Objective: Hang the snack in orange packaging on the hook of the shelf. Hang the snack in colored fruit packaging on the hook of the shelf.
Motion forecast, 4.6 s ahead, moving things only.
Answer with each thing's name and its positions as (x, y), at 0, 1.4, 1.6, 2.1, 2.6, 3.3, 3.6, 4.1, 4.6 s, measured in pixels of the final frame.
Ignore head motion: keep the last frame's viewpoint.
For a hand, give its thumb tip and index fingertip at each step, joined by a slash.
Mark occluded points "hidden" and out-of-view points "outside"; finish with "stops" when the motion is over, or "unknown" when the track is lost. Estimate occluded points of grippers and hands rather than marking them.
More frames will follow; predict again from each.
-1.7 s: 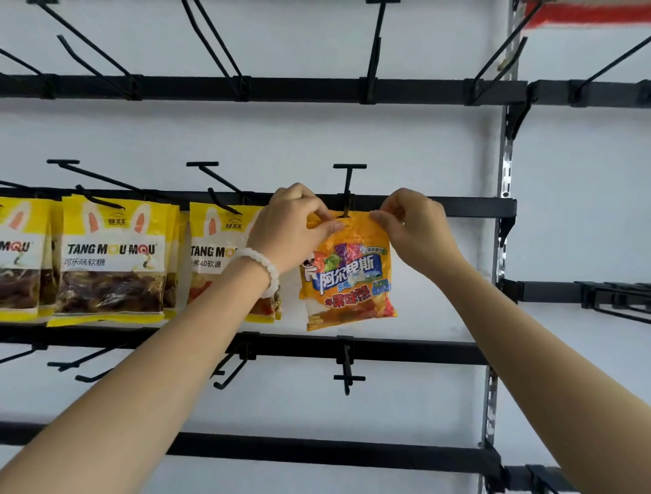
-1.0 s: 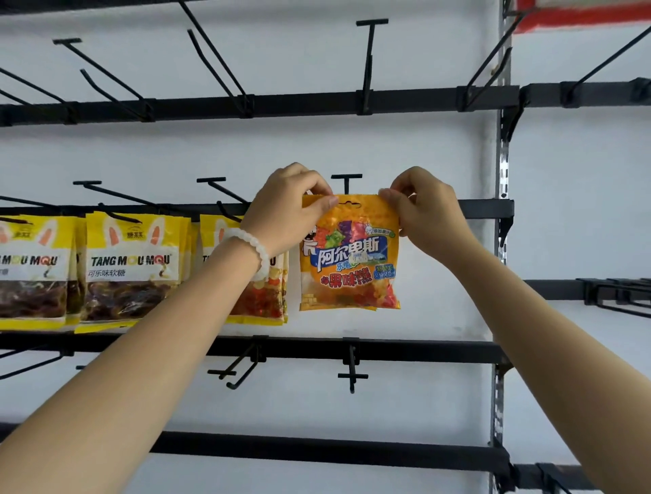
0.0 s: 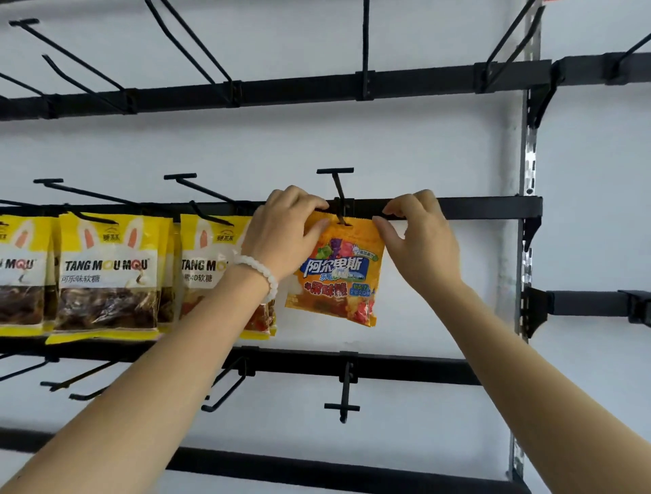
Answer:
right hand: (378, 214)/(387, 208) outside outside outside outside outside outside outside outside

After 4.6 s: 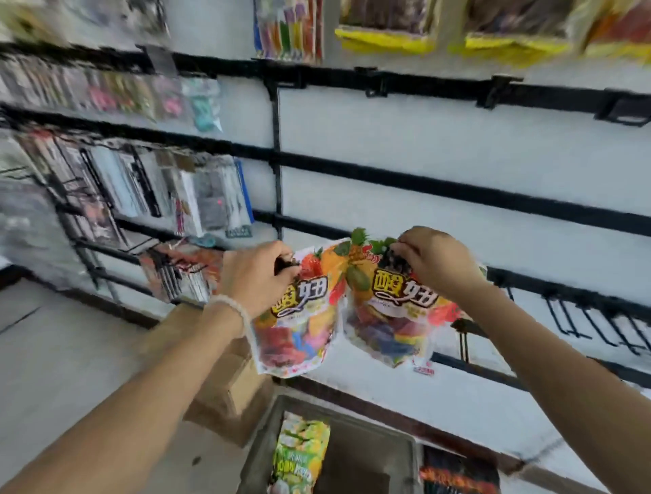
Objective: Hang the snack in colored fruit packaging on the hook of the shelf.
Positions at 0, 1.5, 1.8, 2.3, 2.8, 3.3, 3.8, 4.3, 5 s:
colorful fruit candy bag: (297, 311) (151, 163) (170, 176) (219, 134) (219, 142) hidden hidden hidden (236, 133)
colorful fruit candy bag: (395, 304) (214, 162) (240, 151) (243, 152) (248, 143) (254, 147) (255, 142) (253, 144) (256, 135)
left hand: (301, 263)/(290, 258) (213, 96)/(210, 102) (228, 123)/(217, 127) (253, 74)/(252, 82) (265, 89)/(263, 89) (255, 113)/(264, 113) (264, 108)/(266, 108) (259, 123)/(262, 123) (251, 73)/(250, 78)
right hand: (394, 241)/(398, 249) (271, 110)/(274, 120) (289, 111)/(293, 118) (296, 105)/(304, 112) (286, 103)/(293, 108) (294, 99)/(301, 103) (300, 97)/(308, 102) (302, 100)/(308, 105) (295, 94)/(304, 96)

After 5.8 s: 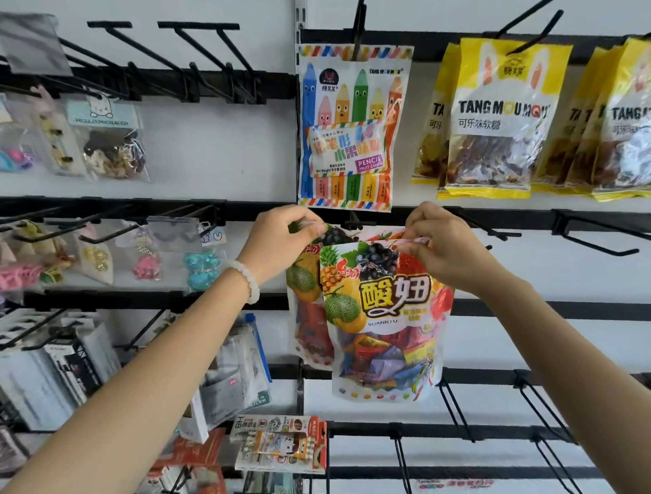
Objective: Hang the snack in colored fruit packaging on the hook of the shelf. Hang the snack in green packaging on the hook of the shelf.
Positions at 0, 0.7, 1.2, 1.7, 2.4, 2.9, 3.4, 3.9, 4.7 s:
colorful fruit candy bag: (311, 303) (311, 300) (323, 289) (347, 253) hidden hidden hidden hidden hidden
colorful fruit candy bag: (387, 321) (377, 321) (372, 329) (357, 345) (352, 311) (349, 307) (323, 288) stops
left hand: (323, 226)/(325, 228) (322, 229)/(321, 235) (321, 233)/(315, 216) (343, 275)/(335, 260) (334, 234)/(329, 239) (327, 234)/(313, 219) (322, 391)/(320, 369) outside outside
right hand: (395, 242)/(398, 241) (387, 247)/(392, 248) (385, 265)/(388, 265) (366, 270)/(369, 269) (366, 235)/(370, 244) (370, 238)/(385, 227) (389, 404)/(394, 399) outside outside

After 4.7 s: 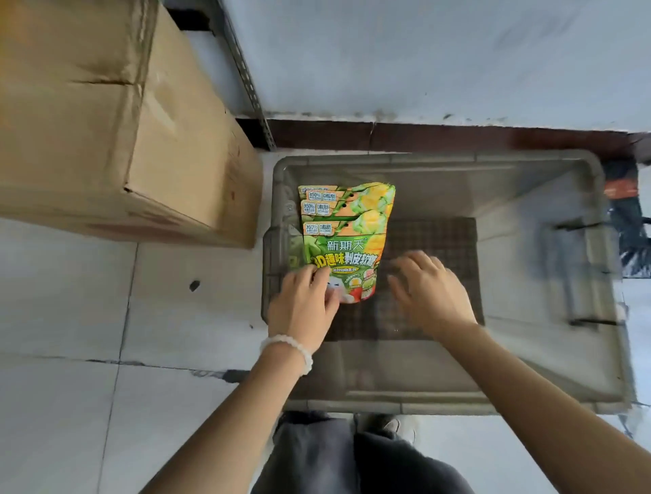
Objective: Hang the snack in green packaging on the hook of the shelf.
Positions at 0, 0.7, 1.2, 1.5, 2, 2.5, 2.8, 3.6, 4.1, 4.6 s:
green gummy bag: (343, 260) (357, 262) (356, 268) (366, 287) outside hidden hidden hidden hidden hidden
green gummy bag: (344, 211) (350, 221) (350, 233) (374, 254) hidden hidden hidden hidden hidden hidden
left hand: (333, 295)/(325, 280) (350, 247)/(341, 239) (349, 258)/(341, 255) (353, 290)/(346, 289) outside unknown
right hand: (393, 278)/(396, 269) (373, 215)/(384, 199) (371, 224)/(377, 225) (394, 246)/(406, 250) unknown

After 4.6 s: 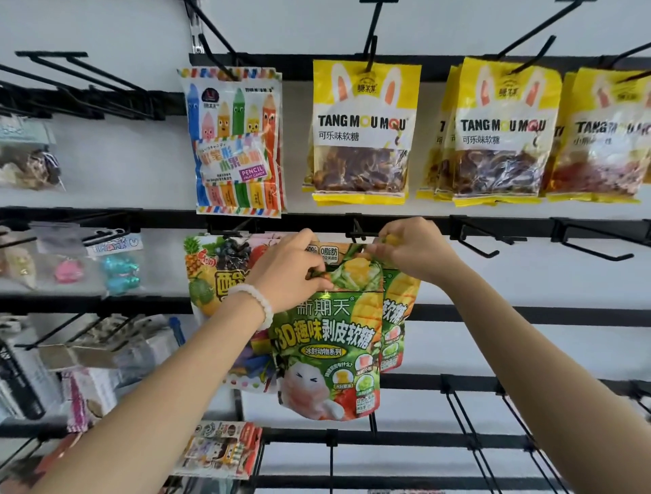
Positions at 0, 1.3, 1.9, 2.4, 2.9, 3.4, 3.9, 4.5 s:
green gummy bag: (330, 341) (372, 358) (358, 310) (357, 314) (353, 309) (358, 300) stops
green gummy bag: (394, 306) (356, 273) hidden hidden hidden hidden hidden hidden
left hand: (336, 282)/(319, 280) (364, 301)/(345, 291) (331, 243)/(320, 242) (327, 253)/(319, 249) (329, 245)/(313, 231) (305, 346)/(302, 331) outside outside
right hand: (362, 244)/(374, 251) (382, 278)/(385, 277) (385, 229)/(388, 229) (378, 238)/(381, 239) (378, 236)/(384, 220) (363, 342)/(368, 336) outside outside

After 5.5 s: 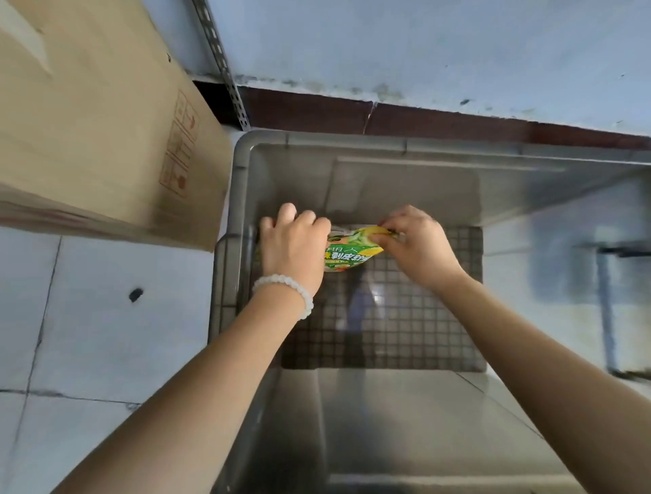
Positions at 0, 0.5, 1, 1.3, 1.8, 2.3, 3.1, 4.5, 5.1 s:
green gummy bag: (341, 251) (411, 378) hidden hidden hidden hidden hidden hidden hidden
green gummy bag: (371, 232) (448, 302) hidden hidden hidden hidden hidden hidden hidden
left hand: (309, 250)/(313, 246) (351, 298)/(341, 291) unknown
right hand: (372, 237)/(376, 232) (441, 314)/(469, 307) unknown

